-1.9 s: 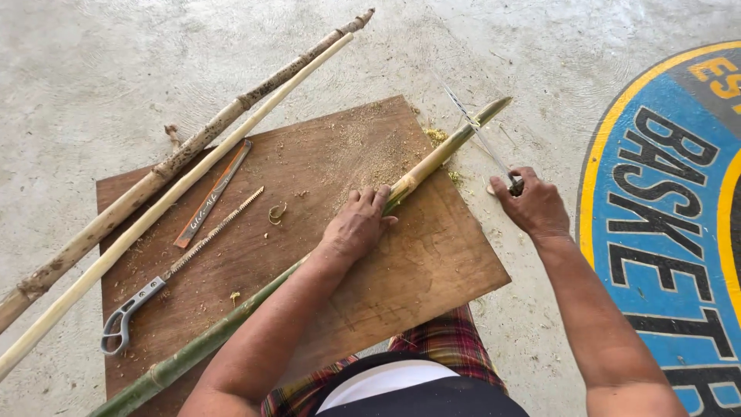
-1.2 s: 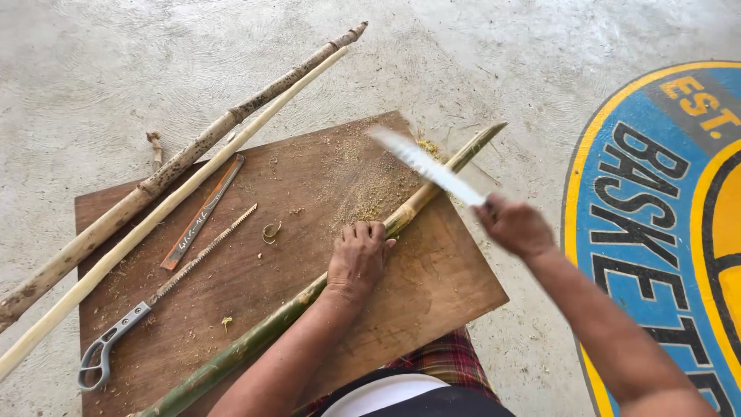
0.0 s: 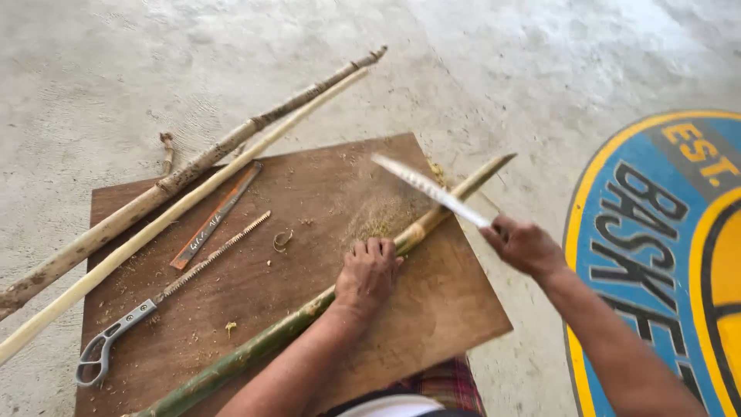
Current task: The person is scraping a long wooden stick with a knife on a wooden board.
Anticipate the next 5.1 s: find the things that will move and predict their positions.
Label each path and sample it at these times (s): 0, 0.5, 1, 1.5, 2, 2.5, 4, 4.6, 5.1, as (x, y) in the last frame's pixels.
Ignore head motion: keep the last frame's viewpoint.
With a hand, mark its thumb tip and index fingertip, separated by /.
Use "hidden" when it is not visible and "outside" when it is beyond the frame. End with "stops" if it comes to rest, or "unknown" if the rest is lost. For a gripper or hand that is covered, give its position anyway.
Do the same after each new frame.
green bamboo stick: (329, 295) (328, 294) (328, 302) (331, 301) (330, 295) (332, 304) (336, 284) (346, 279) (341, 280)
large knife with perforated blade: (442, 197) (493, 173) (488, 184) (455, 211) (491, 191) (516, 179) (489, 175) (426, 194) (512, 144)
left hand: (399, 254)/(381, 244) (402, 261)/(387, 239) (400, 263)/(392, 232) (387, 262)/(393, 236) (397, 263)/(393, 237) (399, 263)/(389, 239) (405, 253)/(382, 239) stops
right hand: (489, 226)/(501, 229) (513, 195)/(527, 207) (515, 213)/(531, 221) (499, 239)/(516, 238) (531, 207)/(546, 217) (530, 197)/(546, 208) (503, 195)/(514, 213) (478, 213)/(493, 223) (526, 175)/(535, 198)

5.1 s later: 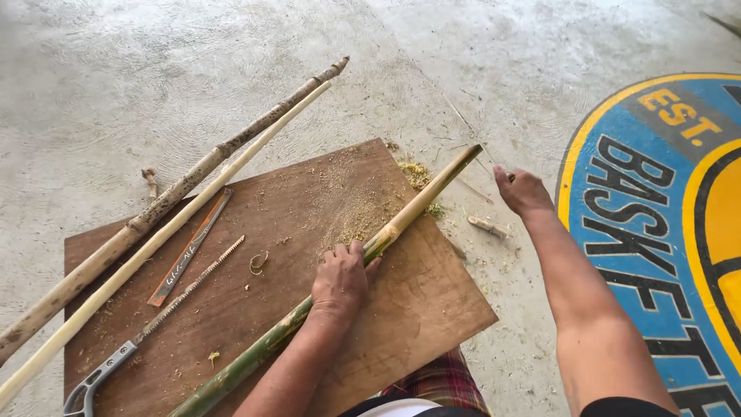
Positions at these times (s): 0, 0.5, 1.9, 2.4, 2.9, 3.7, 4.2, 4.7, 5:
large knife with perforated blade: (477, 139) (468, 161) (393, 186) (442, 174) (480, 154) (457, 154) (446, 174) (431, 175) (453, 159)
right hand: (494, 167)/(507, 189) (482, 185)/(495, 204) (435, 212)/(449, 219) (467, 189)/(481, 206) (490, 165)/(492, 179) (476, 187)/(487, 205) (467, 196)/(481, 209) (467, 196)/(480, 201) (482, 192)/(495, 205)

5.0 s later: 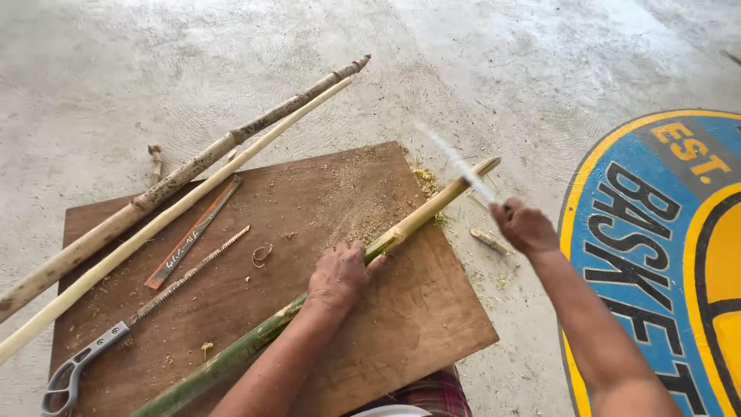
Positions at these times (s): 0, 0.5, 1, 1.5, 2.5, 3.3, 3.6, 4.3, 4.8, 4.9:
green bamboo stick: (309, 295) (310, 296) (300, 298) (306, 297) (309, 297) (304, 292) (303, 290) (294, 290) (283, 295) (284, 292)
large knife with perforated blade: (465, 171) (444, 179) (421, 195) (424, 187) (487, 173) (435, 203) (476, 186) (515, 218) (560, 154) (538, 156)
left hand: (384, 261)/(358, 258) (383, 259)/(358, 257) (381, 253)/(360, 261) (382, 256)/(359, 261) (385, 260)/(361, 262) (380, 249)/(356, 259) (380, 248)/(356, 258) (373, 242)/(355, 255) stops
right hand: (493, 207)/(505, 221) (476, 205)/(491, 217) (453, 227)/(469, 242) (456, 218)/(470, 229) (498, 196)/(505, 209) (475, 239)/(482, 243) (490, 213)/(492, 227) (494, 242)/(498, 248) (510, 172)/(532, 174) (498, 178)/(511, 180)

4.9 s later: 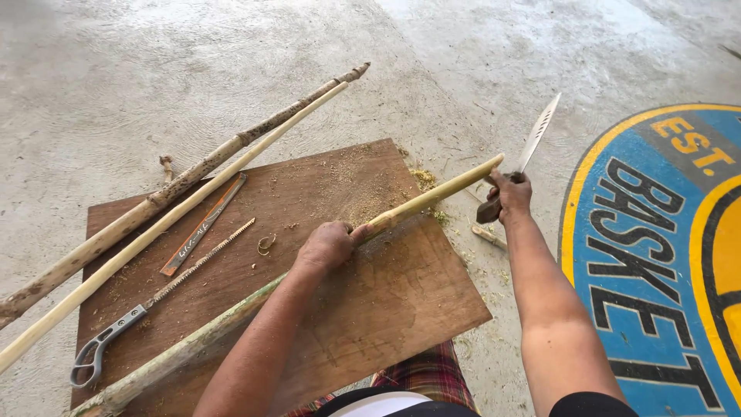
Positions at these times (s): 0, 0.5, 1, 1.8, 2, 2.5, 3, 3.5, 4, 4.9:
green bamboo stick: (289, 277) (293, 278) (285, 286) (263, 289) (279, 275) (305, 271) (318, 263) (332, 260) (339, 250) (338, 252)
large knife with perforated blade: (530, 148) (531, 214) (464, 202) (463, 183) (458, 165) (434, 182) (448, 172) (462, 135) (386, 182) (443, 133)
left hand: (371, 226)/(352, 241) (371, 228)/(354, 240) (369, 238)/(348, 245) (194, 358)/(172, 333) (258, 309)/(235, 288) (311, 288)/(291, 261) (268, 330)/(248, 307) (275, 326)/(253, 312) (277, 329)/(252, 311) (279, 326)/(258, 301)
right hand: (493, 170)/(506, 173) (512, 258)/(529, 246) (489, 271)/(496, 240) (482, 253)/(495, 218) (476, 240)/(492, 206) (469, 232)/(466, 199) (463, 203)/(467, 212) (468, 160)/(479, 171) (412, 207)/(425, 212) (463, 162)/(472, 171)

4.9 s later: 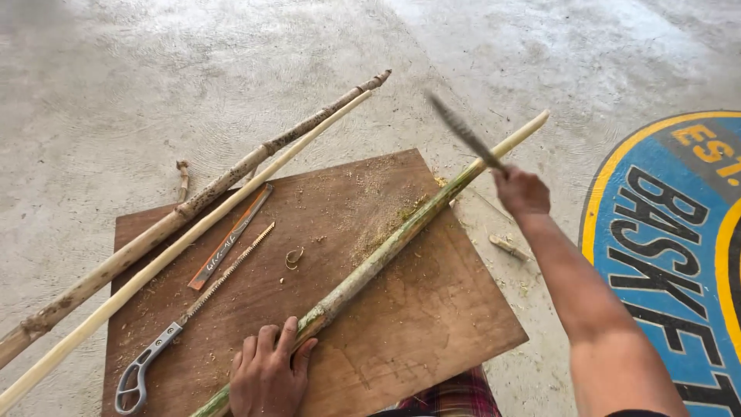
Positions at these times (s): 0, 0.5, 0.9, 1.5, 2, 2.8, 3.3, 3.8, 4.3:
green bamboo stick: (372, 264) (367, 271) (354, 284) (364, 272) (367, 272) (370, 266) (368, 262) (373, 260) (377, 255)
large knife with perforated blade: (472, 141) (402, 237) (383, 232) (383, 248) (391, 243) (391, 244) (405, 213) (430, 196) (449, 186)
left hand: (313, 342)/(291, 316) (310, 343)/(289, 321) (311, 344)/(287, 325) (313, 343)/(287, 323) (314, 345)/(289, 324) (314, 340)/(277, 327) (315, 335)/(289, 319) stops
right hand: (494, 171)/(501, 180) (411, 268)/(427, 247) (435, 287)/(442, 266) (467, 260)/(478, 264) (472, 249)/(482, 256) (474, 256)/(476, 258) (466, 233)/(467, 238) (478, 223)/(481, 232) (493, 209)/(496, 221)

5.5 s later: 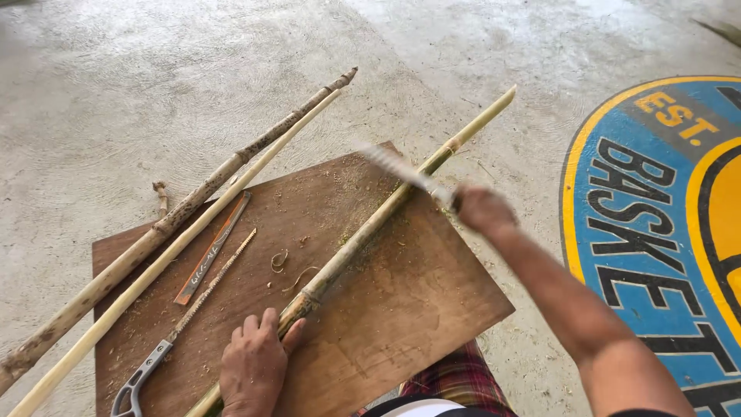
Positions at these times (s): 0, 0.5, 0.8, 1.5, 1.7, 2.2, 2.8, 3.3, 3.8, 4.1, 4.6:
green bamboo stick: (351, 249) (355, 248) (355, 248) (361, 239) (360, 243) (371, 239) (366, 240) (372, 235) (376, 232) (383, 232) (373, 233)
large knife with perforated blade: (412, 176) (420, 175) (451, 158) (389, 198) (469, 151) (503, 145) (440, 164) (423, 182) (439, 165) (426, 179) (405, 196)
left hand: (304, 324)/(271, 323) (307, 330)/(274, 313) (307, 330)/(275, 316) (308, 325)/(274, 325) (308, 329)/(276, 322) (311, 324)/(280, 314) (316, 328)/(286, 312) (310, 331)/(281, 317) (304, 344)/(278, 328) (296, 356)/(272, 341) (299, 343)/(268, 335)
right hand: (456, 202)/(462, 207) (461, 194)/(462, 196) (481, 187)/(482, 188) (464, 201)/(474, 207) (499, 185)/(501, 188) (518, 179)/(524, 175) (493, 188)/(496, 198) (485, 195)/(488, 198) (490, 180)/(499, 193) (484, 188)/(497, 200) (471, 204)/(482, 201)

